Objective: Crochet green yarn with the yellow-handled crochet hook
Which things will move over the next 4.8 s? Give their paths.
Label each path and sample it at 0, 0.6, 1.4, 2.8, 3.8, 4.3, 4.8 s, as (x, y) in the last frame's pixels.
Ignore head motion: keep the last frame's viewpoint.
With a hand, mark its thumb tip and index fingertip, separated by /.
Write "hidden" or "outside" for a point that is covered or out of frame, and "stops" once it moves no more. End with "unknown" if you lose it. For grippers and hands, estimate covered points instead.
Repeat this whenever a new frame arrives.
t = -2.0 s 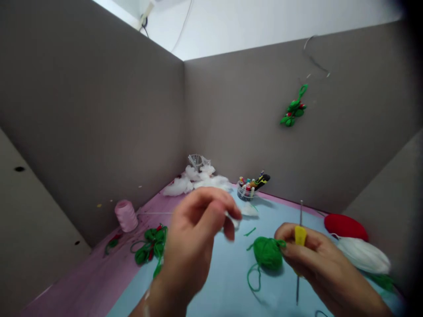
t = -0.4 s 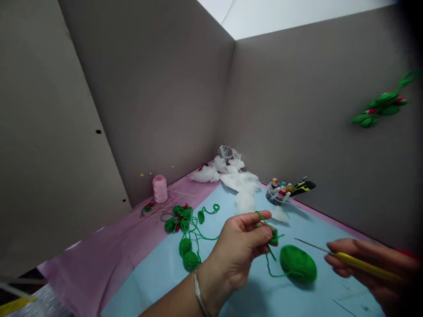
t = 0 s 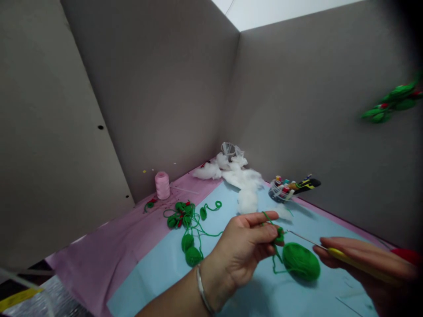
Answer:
yellow-handled crochet hook: hidden hidden (333, 262) hidden (318, 262) (333, 257) (350, 251)
small green crochet piece with working yarn: (278, 235) (280, 239) (282, 247) (274, 238) (277, 243) (278, 244) (283, 249)
left hand: (288, 232)/(281, 219) (302, 246)/(276, 212) (289, 257)/(274, 201) (282, 247)/(271, 212) (304, 268)/(262, 200) (307, 265)/(266, 197) (311, 270)/(279, 204)

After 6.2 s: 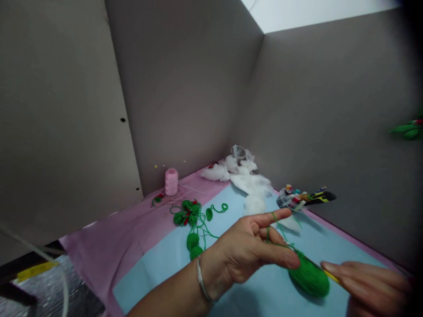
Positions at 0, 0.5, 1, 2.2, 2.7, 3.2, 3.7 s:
yellow-handled crochet hook: hidden hidden (346, 274) hidden (348, 299) (335, 279) (327, 277)
small green crochet piece with working yarn: (292, 252) (292, 253) (299, 260) (290, 249) (305, 261) (301, 262) (289, 248)
left hand: (310, 271)/(291, 215) (310, 273)/(298, 223) (322, 285)/(309, 242) (323, 273)/(283, 215) (325, 280)/(297, 251) (270, 248)/(299, 261) (314, 260)/(294, 240)

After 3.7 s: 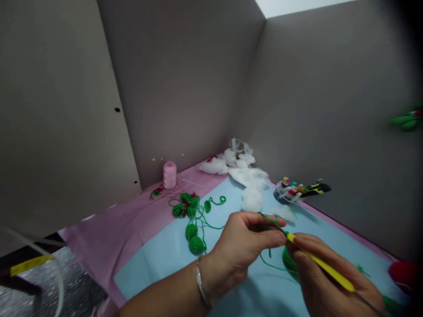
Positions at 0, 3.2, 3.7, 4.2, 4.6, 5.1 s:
yellow-handled crochet hook: (320, 262) (335, 267) (330, 259) (326, 253) (323, 249) (330, 255)
small green crochet piece with working yarn: (285, 235) (283, 226) (276, 230) (275, 231) (278, 233) (278, 236)
left hand: (310, 245)/(290, 228) (303, 240)/(283, 213) (292, 236)/(271, 213) (289, 235)/(270, 214) (287, 237)/(273, 218) (289, 239)/(274, 215)
right hand: (292, 252)/(300, 244) (311, 252)/(295, 229) unknown

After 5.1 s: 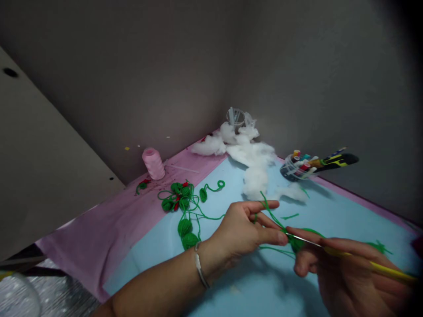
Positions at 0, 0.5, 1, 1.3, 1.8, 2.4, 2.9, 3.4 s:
yellow-handled crochet hook: (367, 264) (358, 281) (364, 263) (358, 274) (363, 264) (329, 284) (335, 277) hidden
small green crochet piece with working yarn: (291, 239) (282, 231) (285, 233) (283, 233) (287, 236) (280, 234) (288, 242) (287, 235)
left hand: (310, 252)/(283, 206) (305, 242)/(282, 212) (308, 247)/(281, 205) (306, 245)/(279, 204) (308, 250)/(283, 207) (298, 245)/(278, 209) (313, 267)/(287, 215) (306, 251)/(285, 218)
right hand: (340, 257)/(325, 245) (321, 260)/(307, 248) (337, 249)/(321, 240) (335, 258)/(317, 246) (339, 255)/(325, 249) (297, 264)/(283, 259) (297, 255)/(286, 245) unknown

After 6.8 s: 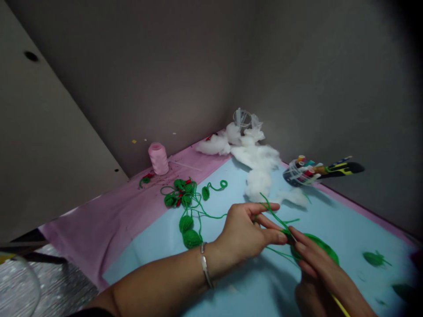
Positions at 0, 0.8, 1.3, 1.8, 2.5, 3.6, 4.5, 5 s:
yellow-handled crochet hook: (330, 293) (320, 300) (318, 303) (318, 305) (299, 285) hidden hidden hidden
small green crochet piece with working yarn: (288, 234) (289, 238) (296, 242) (296, 240) (295, 238) (290, 240) (287, 238) (280, 228)
left hand: (314, 251)/(281, 209) (305, 237)/(287, 211) (315, 256)/(291, 218) (321, 251)/(283, 197) (294, 238)/(279, 191) (308, 263)/(270, 201) (301, 261)/(263, 191) (300, 239)/(260, 181)
right hand: (297, 263)/(289, 241) (294, 267)/(296, 251) (300, 279)/(298, 259) (294, 278)/(300, 260) (293, 268)/(276, 253) unknown

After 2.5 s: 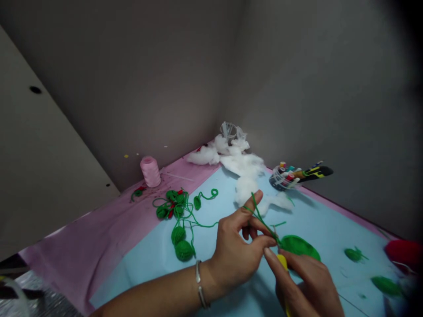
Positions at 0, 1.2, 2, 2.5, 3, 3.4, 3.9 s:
yellow-handled crochet hook: (285, 286) hidden hidden hidden (348, 273) (329, 260) (324, 259)
small green crochet piece with working yarn: (276, 240) (273, 241) (270, 240) (264, 231) (273, 241) (279, 252) (280, 246)
left hand: (275, 239)/(261, 197) (283, 260)/(256, 207) (279, 258)/(250, 198) (278, 240)/(246, 188) (278, 247)/(260, 191) (289, 265)/(273, 202) (291, 263)/(266, 200)

